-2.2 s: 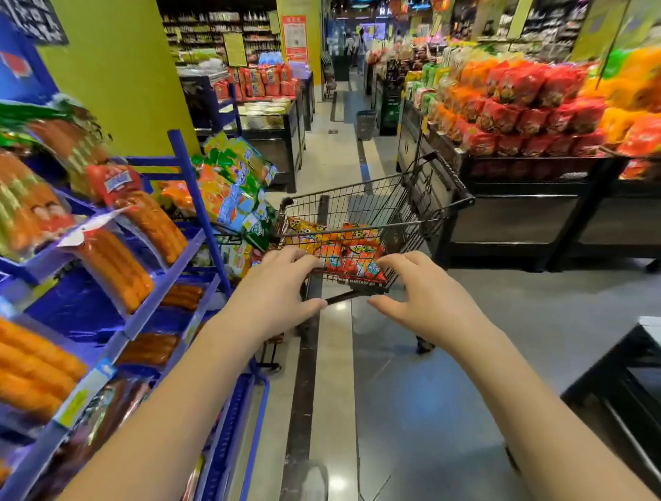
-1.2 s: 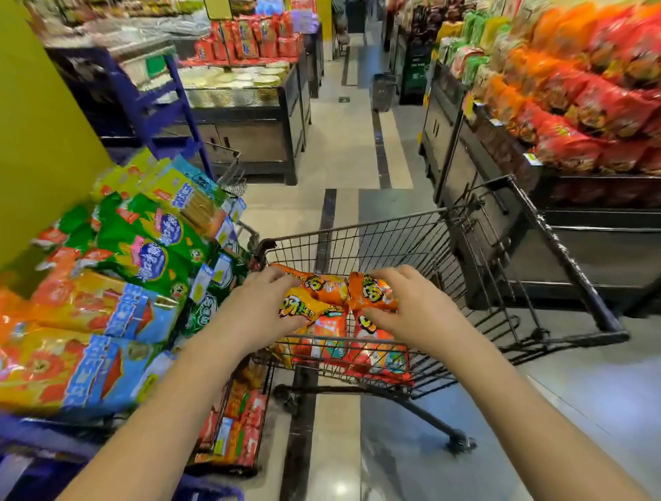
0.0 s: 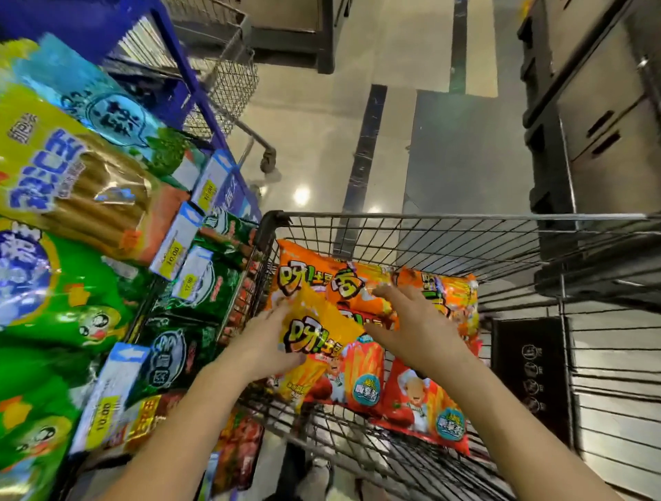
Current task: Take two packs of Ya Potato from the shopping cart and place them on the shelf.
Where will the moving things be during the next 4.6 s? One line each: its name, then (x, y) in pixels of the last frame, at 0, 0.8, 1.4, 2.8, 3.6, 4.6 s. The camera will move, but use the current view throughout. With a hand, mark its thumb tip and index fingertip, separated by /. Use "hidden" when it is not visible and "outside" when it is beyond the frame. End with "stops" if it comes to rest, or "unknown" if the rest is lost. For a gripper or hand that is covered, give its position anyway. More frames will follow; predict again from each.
yellow Ya Potato snack bag: (309, 341) (306, 343) (280, 325) (270, 325) (296, 303) (268, 269)
orange Ya Potato snack bag: (302, 277) (302, 277) (302, 277) (317, 297) (402, 275) (454, 248)
left hand: (308, 359)/(294, 297) (315, 359)/(290, 323) (283, 320)/(260, 300) (271, 317)/(255, 304) (307, 290)/(279, 271) (235, 267)/(209, 197)
right hand: (364, 322)/(373, 285) (355, 317)/(363, 288) (346, 311)/(353, 292) (315, 309)/(329, 295) (439, 270)/(435, 281) (542, 287)/(432, 238)

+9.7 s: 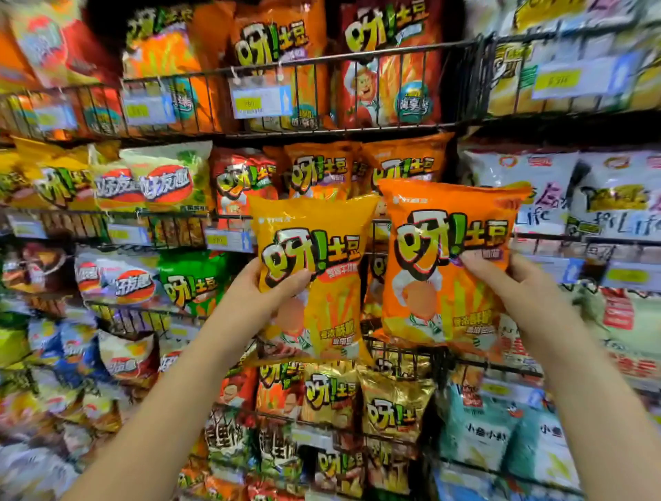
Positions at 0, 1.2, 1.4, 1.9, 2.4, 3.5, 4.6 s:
yellow Ya Potato snack bag: (311, 279) (278, 284) (282, 272) (307, 293) (317, 288) stops
orange Ya Potato snack bag: (446, 267) (398, 308) (402, 309) (394, 322) (390, 322) (375, 317) (372, 326)
left hand: (306, 268)/(295, 260) (273, 291)/(272, 283) (280, 291)/(271, 275) (299, 315)/(291, 285) (311, 297)/(291, 274) (319, 282)/(298, 289) (310, 288)/(297, 292)
right hand: (470, 257)/(460, 252) (407, 316)/(414, 307) (409, 318)/(420, 307) (403, 332)/(406, 315) (399, 331)/(406, 320) (383, 322)/(395, 312) (384, 331)/(387, 321)

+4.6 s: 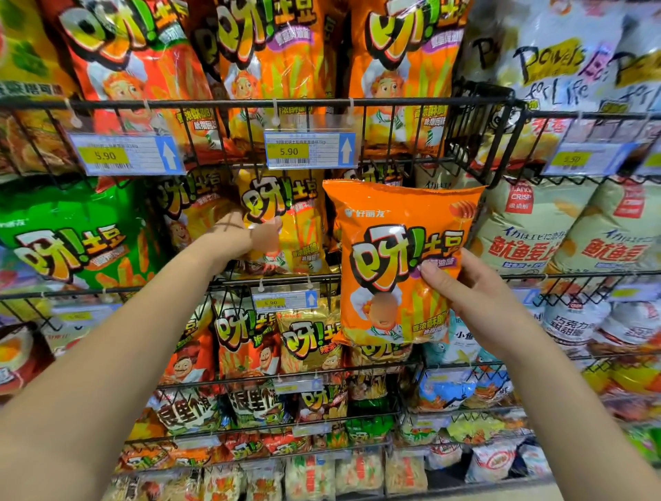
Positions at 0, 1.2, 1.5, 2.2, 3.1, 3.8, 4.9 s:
yellow Ya Potato snack bag: (284, 219) (305, 221) (307, 217) (307, 217) (307, 217) (307, 217) hidden
orange Ya Potato snack bag: (400, 262) (412, 247) (419, 232) (418, 215) (384, 217) (386, 214) (407, 225)
left hand: (273, 222)/(251, 228) (327, 243)/(281, 222) (336, 237)/(306, 206) (386, 249)/(366, 207) (364, 222)/(338, 209) (363, 223)/(347, 220) outside
right hand: (426, 267)/(415, 252) (438, 252)/(424, 239) (439, 236)/(430, 219) (418, 236)/(424, 214) (399, 215)/(424, 198) (402, 210)/(425, 197) outside

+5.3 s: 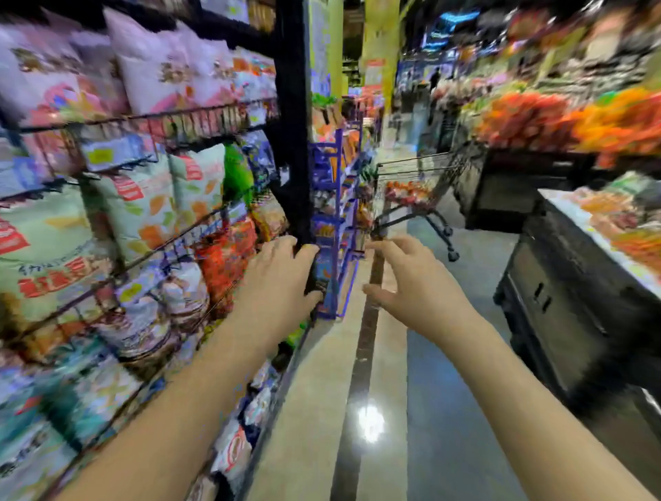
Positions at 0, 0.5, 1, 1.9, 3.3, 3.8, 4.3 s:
left hand: (321, 291)/(313, 244) (430, 221)/(424, 193) (416, 178)/(412, 162) (426, 145)/(423, 135) (413, 149)/(410, 146) (412, 158)/(408, 157) (405, 176)/(400, 182)
right hand: (364, 285)/(372, 242) (465, 219)/(472, 193) (438, 173)/(446, 158) (440, 141)/(445, 132) (424, 145)/(426, 142) (425, 152)/(425, 150) (421, 166)/(422, 165)

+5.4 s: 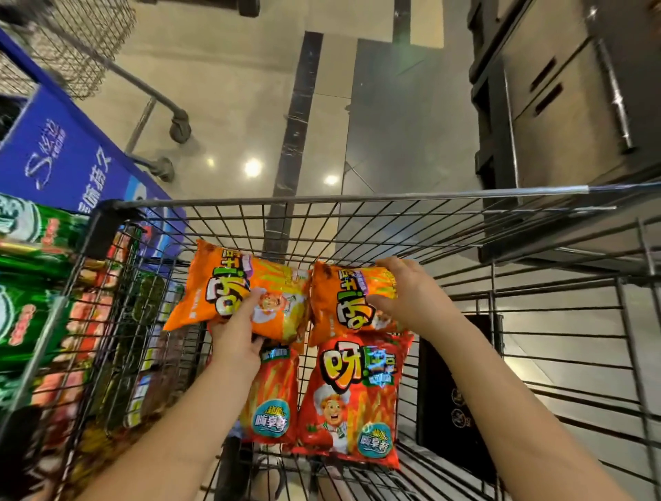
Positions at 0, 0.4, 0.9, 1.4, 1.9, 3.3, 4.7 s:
orange Ya Potato snack bag: (246, 293) (232, 319) (247, 339) (241, 336) (197, 324) hidden hidden
orange Ya Potato snack bag: (353, 301) (358, 308) (357, 316) (355, 304) (375, 289) hidden hidden
left hand: (265, 284)/(245, 293) (241, 322)/(247, 319) (248, 348)/(253, 338) (241, 361)/(244, 322) (143, 370)/(170, 297) unknown
right hand: (368, 295)/(377, 256) (359, 305)/(362, 260) (385, 329)/(361, 284) (376, 333)/(368, 280) (370, 343)/(391, 278) unknown

